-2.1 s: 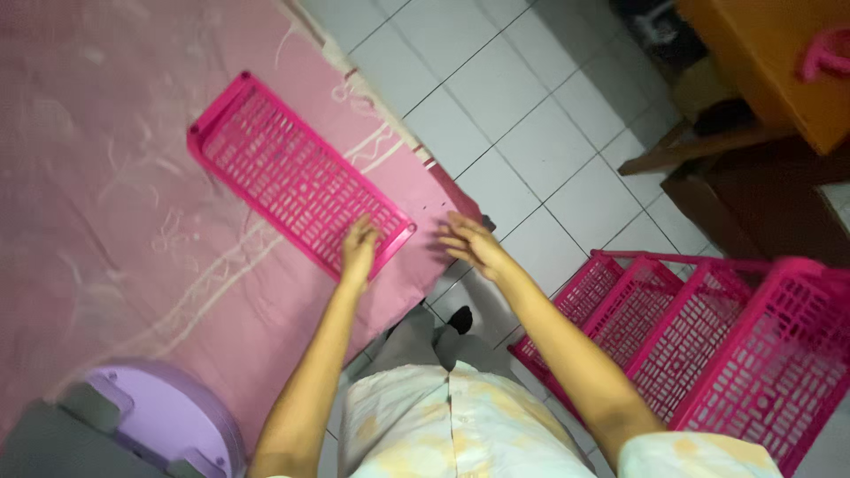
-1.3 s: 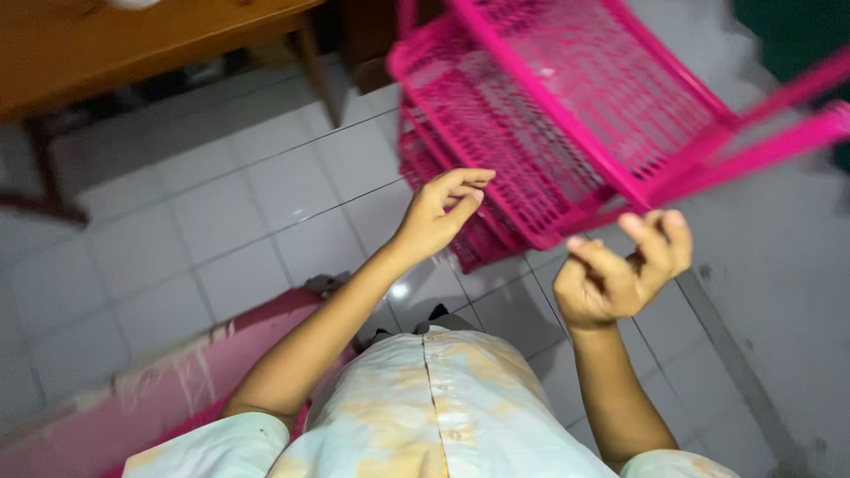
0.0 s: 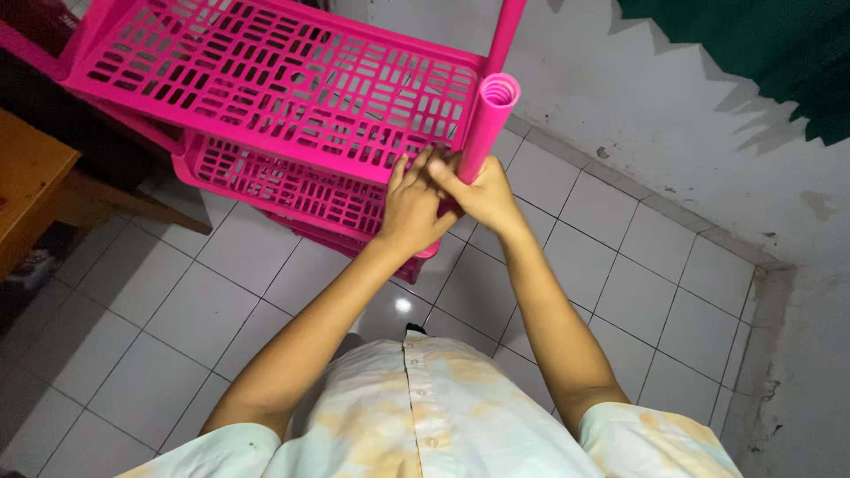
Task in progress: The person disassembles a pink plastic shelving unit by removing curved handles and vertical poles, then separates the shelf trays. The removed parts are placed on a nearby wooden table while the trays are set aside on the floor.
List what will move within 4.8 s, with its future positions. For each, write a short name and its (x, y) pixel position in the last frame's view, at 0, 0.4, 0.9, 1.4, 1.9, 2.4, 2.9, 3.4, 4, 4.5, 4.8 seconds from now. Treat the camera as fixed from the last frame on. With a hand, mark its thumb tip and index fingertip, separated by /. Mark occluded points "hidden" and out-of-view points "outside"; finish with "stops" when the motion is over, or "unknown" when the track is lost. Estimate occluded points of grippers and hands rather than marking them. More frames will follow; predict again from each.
pink plastic pole: (483, 135) (481, 128) (479, 134) (483, 129) (445, 139) (383, 77) (396, 30) (425, 13) stops
pink plastic pole: (505, 33) (505, 33) (505, 33) (505, 33) (505, 33) (505, 33) (514, 6) (498, 16) (499, 9) (496, 12) (499, 21)
left hand: (462, 208)/(451, 158) (456, 206)/(448, 154) (460, 203)/(451, 148) (460, 208)/(452, 149) (458, 210)/(453, 163) (426, 171)/(428, 116) (408, 86)/(390, 29) (456, 112)/(442, 65) (458, 112)/(442, 69) (457, 113)/(442, 66) (458, 116)/(440, 58)
right hand: (436, 166)/(447, 184) (437, 145)/(449, 173) (437, 147)/(445, 165) (437, 157)/(451, 174) (424, 169)/(435, 175) (424, 153)/(422, 106) (470, 37)/(503, 14) (450, 41)/(460, 59) (443, 36)/(472, 59) (442, 35)/(466, 63) (454, 25)/(466, 61)

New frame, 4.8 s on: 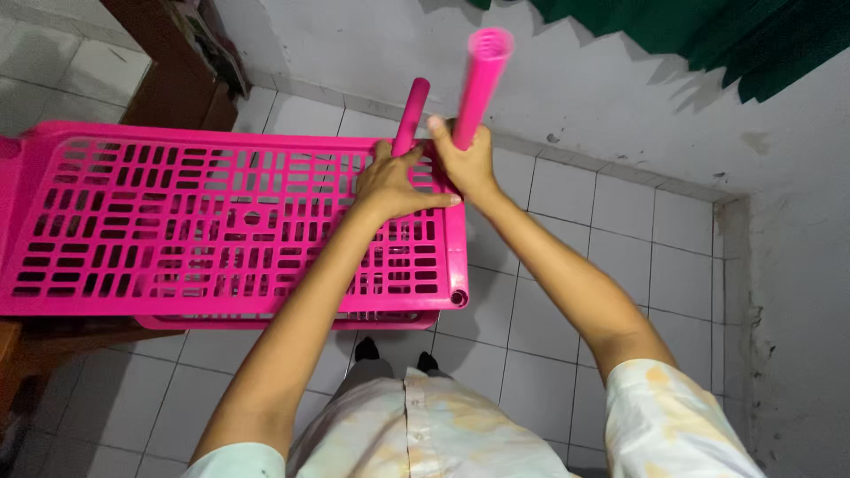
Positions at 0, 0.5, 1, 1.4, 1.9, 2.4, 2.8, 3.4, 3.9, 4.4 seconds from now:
pink plastic pole: (408, 123) (402, 121) (299, 193) (18, 366) outside (49, 351) (41, 341) stops
pink plastic pole: (474, 98) (469, 72) (265, 201) outside outside outside outside stops
left hand: (454, 211)/(420, 145) (446, 207)/(415, 149) (348, 209)/(349, 197) (87, 392)/(63, 399) outside (68, 309)/(71, 300) (64, 303)/(61, 287) (62, 301)/(66, 288) stops
right hand: (433, 121)/(451, 152) (419, 111)/(443, 133) (337, 248)/(320, 194) (66, 311)/(30, 241) outside outside outside outside outside outside

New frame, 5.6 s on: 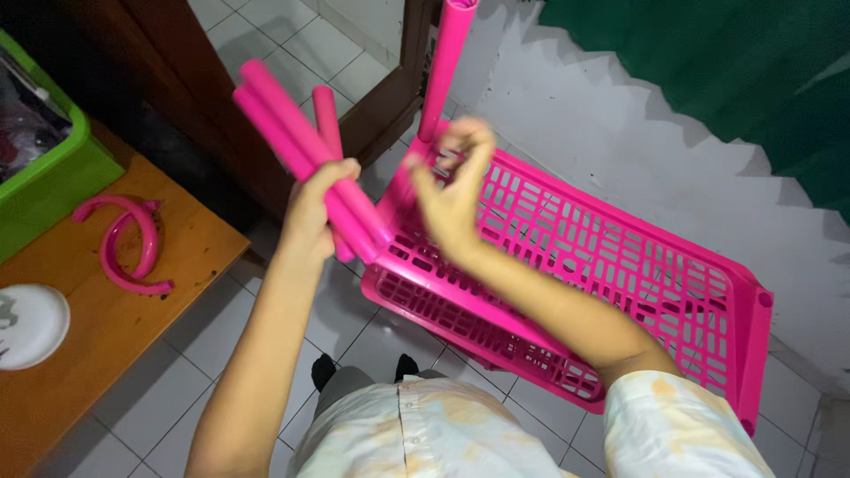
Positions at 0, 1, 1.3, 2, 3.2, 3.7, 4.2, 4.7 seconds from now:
pink plastic pole: (331, 153) (397, 192) (396, 193) (396, 193) (390, 193) (381, 193) (187, 263) outside
pink plastic pole: (303, 173) (384, 165) (384, 164) (385, 164) (380, 166) (371, 170) (201, 214) outside
pink plastic pole: (316, 154) (396, 171) (396, 173) (396, 173) (393, 172) (386, 172) (230, 200) (10, 338)
pink plastic pole: (444, 69) (452, 77) (453, 77) (455, 72) (450, 56) (426, 44) (255, 160) outside
left hand: (347, 164)/(346, 162) (416, 175)/(412, 169) (416, 175)/(412, 171) (416, 176)/(413, 169) (413, 176)/(407, 172) (408, 175)/(391, 170) (240, 197)/(253, 200) outside/(55, 316)
right hand: (412, 160)/(454, 126) (413, 101)/(420, 132) (412, 99)/(424, 129) (409, 113)/(430, 136) (411, 90)/(421, 120) (393, 98)/(404, 120) (242, 178)/(252, 184) outside/(20, 321)

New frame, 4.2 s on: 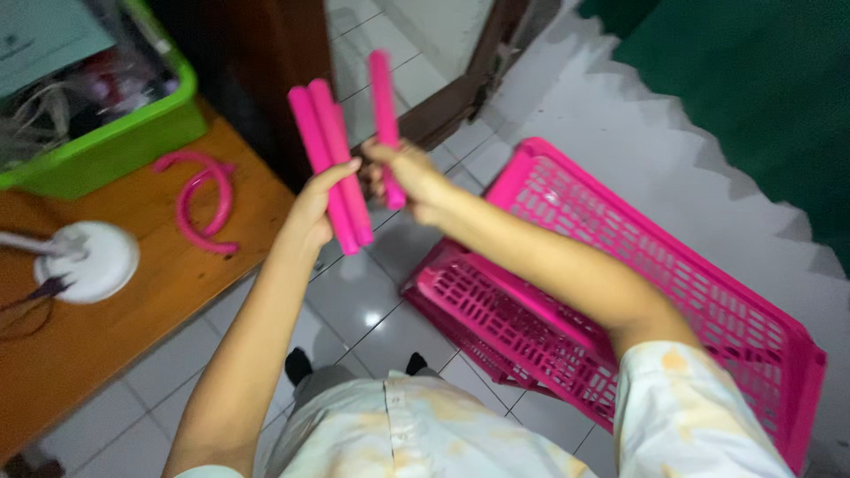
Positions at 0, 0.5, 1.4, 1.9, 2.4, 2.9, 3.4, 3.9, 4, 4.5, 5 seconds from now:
pink plastic pole: (298, 213) (113, 247) (157, 227) (163, 218) (155, 232) (150, 251) (141, 250) (116, 242) stops
pink plastic pole: (323, 170) (124, 269) (174, 228) (172, 214) (152, 226) (134, 259) (126, 257) (102, 247) stops
pink plastic pole: (341, 162) (135, 251) (180, 214) (174, 206) (166, 216) (156, 229) (147, 231) (134, 224) stops
pink plastic pole: (386, 129) (140, 237) (190, 209) (188, 204) (180, 211) (172, 221) (160, 223) (148, 218) stops
left hand: (353, 161)/(359, 166) (102, 246)/(149, 238) (189, 225)/(169, 230) (183, 223)/(136, 206) (150, 235)/(129, 229) (134, 260)/(100, 252) (135, 250)/(94, 250) (169, 210)/(141, 188) (188, 199)/(168, 167) (360, 264)/(375, 189) (490, 261)/(485, 186)
right hand: (366, 143)/(370, 151) (104, 244)/(125, 236) (187, 257)/(180, 212) (177, 262)/(171, 214) (157, 273)/(142, 227) (147, 288)/(128, 253) (154, 279)/(127, 246) (156, 224)/(147, 199) (160, 199)/(158, 177) (389, 227)/(402, 191) (500, 269)/(525, 230)

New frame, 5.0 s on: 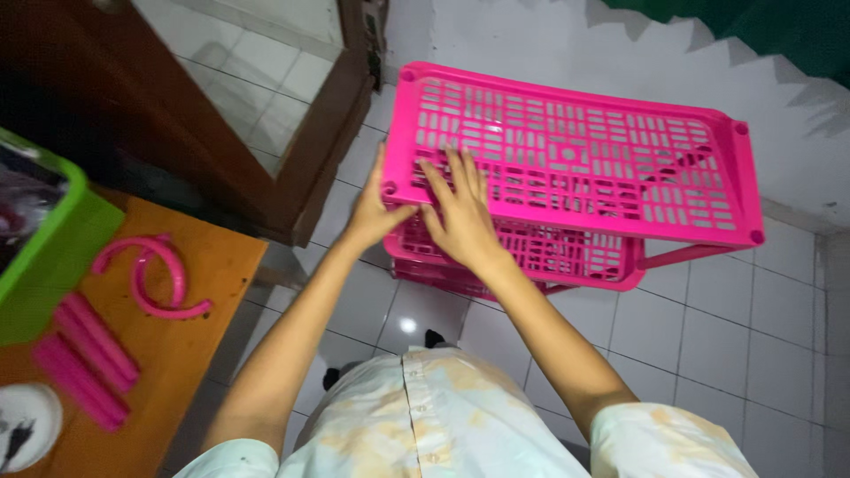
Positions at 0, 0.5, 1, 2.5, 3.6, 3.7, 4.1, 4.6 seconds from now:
pink perforated shelf tray: (568, 154) (571, 154) (580, 158) (582, 173) (587, 169) (588, 165) (597, 157) (627, 136)
left hand: (418, 207)/(378, 143) (417, 198)/(412, 178) (430, 202)/(430, 179) (432, 132)/(419, 94) (443, 115)/(442, 101) (445, 112)/(443, 97) (428, 115)/(435, 87) (589, 175)/(583, 142)
right hand: (423, 207)/(424, 161) (446, 209)/(438, 159) (426, 197)/(406, 175) (414, 80)/(426, 44) (419, 72)/(425, 78) (420, 72)/(425, 75) (458, 75)/(455, 53) (736, 183)/(743, 158)

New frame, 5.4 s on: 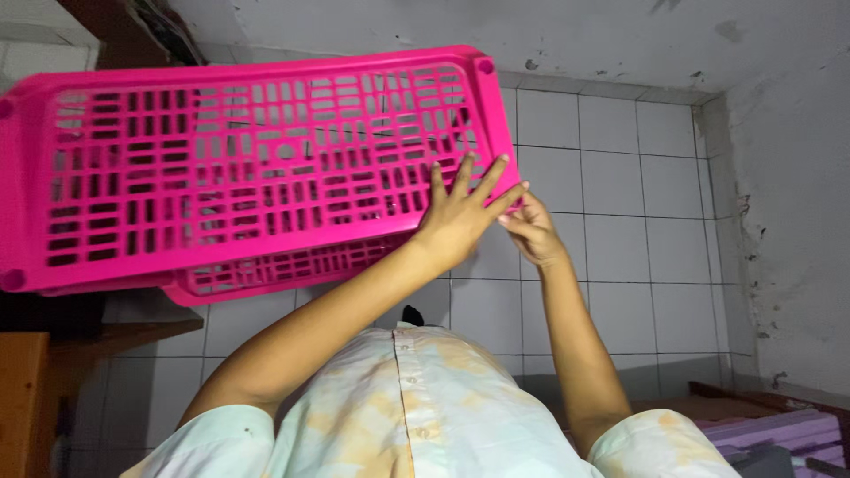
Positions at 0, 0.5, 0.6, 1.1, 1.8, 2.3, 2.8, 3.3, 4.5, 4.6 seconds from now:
pink perforated shelf tray: (272, 157) (288, 150) (297, 158) (287, 141) (284, 177) (289, 160) (300, 129) (278, 123) (526, 228) (536, 252)
left hand: (470, 238)/(522, 185) (481, 223)/(527, 180) (490, 231)/(532, 188) (488, 101)/(468, 65) (485, 81)/(462, 78) (493, 67)/(474, 56) (421, 130)/(402, 87) (341, 240)/(341, 141) (438, 287)/(469, 240) (444, 302)/(476, 258)
right hand: (504, 221)/(501, 192) (490, 213)/(494, 192) (496, 219)/(498, 196) (489, 113)/(493, 64) (460, 117)/(456, 100) (476, 113)/(481, 110) (518, 90)/(463, 109) (491, 110)/(455, 106) (610, 418)/(609, 381) (598, 451)/(600, 413)

